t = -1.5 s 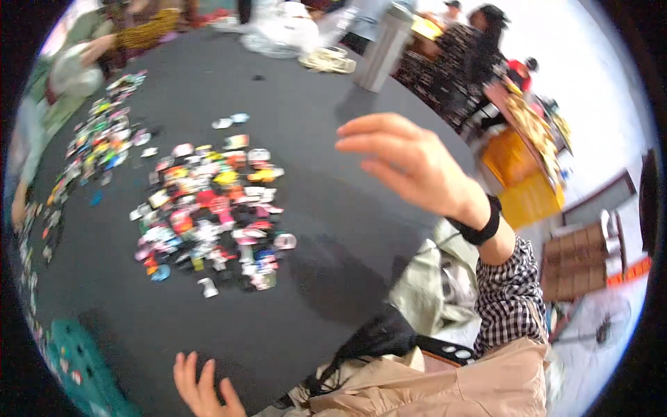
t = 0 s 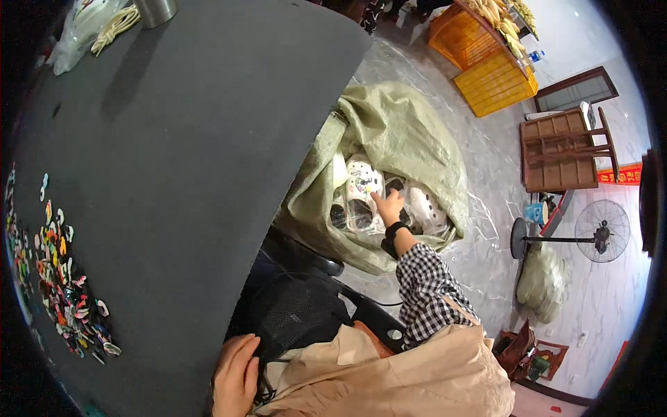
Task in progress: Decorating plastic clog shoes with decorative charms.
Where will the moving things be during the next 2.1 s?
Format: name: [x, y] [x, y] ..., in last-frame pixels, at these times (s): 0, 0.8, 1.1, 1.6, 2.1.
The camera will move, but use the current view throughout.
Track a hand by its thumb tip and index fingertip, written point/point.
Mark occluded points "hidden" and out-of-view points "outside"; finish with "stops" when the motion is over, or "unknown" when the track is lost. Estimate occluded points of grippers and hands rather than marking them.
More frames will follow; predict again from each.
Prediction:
left hand: [254, 359]/[258, 341] [265, 340]/[271, 321] [260, 337]/[265, 319] unknown
right hand: [369, 194]/[393, 189] [380, 201]/[385, 203] [434, 218]/[441, 209] [444, 200]/[452, 200] [424, 206]/[437, 196]

